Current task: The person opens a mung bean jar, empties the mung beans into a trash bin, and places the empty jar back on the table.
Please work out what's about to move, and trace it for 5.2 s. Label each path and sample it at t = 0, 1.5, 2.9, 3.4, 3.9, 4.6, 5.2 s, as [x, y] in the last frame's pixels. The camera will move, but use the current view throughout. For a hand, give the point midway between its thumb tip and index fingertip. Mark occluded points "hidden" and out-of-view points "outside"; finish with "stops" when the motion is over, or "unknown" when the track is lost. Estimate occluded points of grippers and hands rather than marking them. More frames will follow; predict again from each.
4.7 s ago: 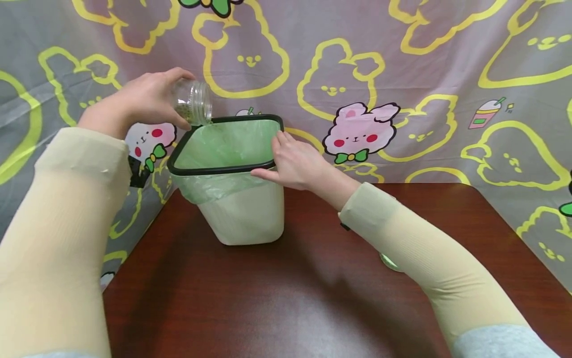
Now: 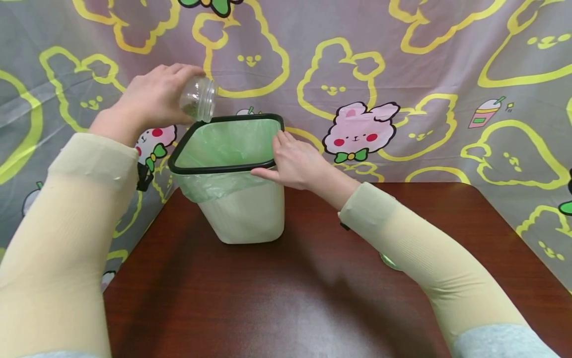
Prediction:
clear wide-mouth jar: [198, 98] [200, 102] [207, 103] [208, 104] [210, 91] [208, 97] [207, 105]
left hand: [196, 96] [197, 99] [207, 98] [205, 96] [209, 86] [203, 92] [202, 99]

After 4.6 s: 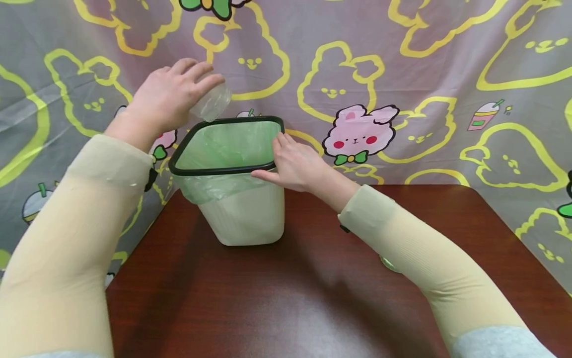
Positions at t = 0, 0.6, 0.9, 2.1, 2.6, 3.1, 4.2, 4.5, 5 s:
clear wide-mouth jar: [209, 99] [207, 108] [208, 108] [188, 90] [188, 90] [205, 99] [274, 151] [300, 178] [327, 216]
left hand: [204, 94] [203, 102] [203, 100] [191, 86] [194, 82] [205, 89] [278, 147] [304, 173] [330, 216]
right hand: [267, 164] [266, 164] [266, 164] [267, 164] [268, 155] [287, 148] [370, 159] [382, 173] [393, 188]

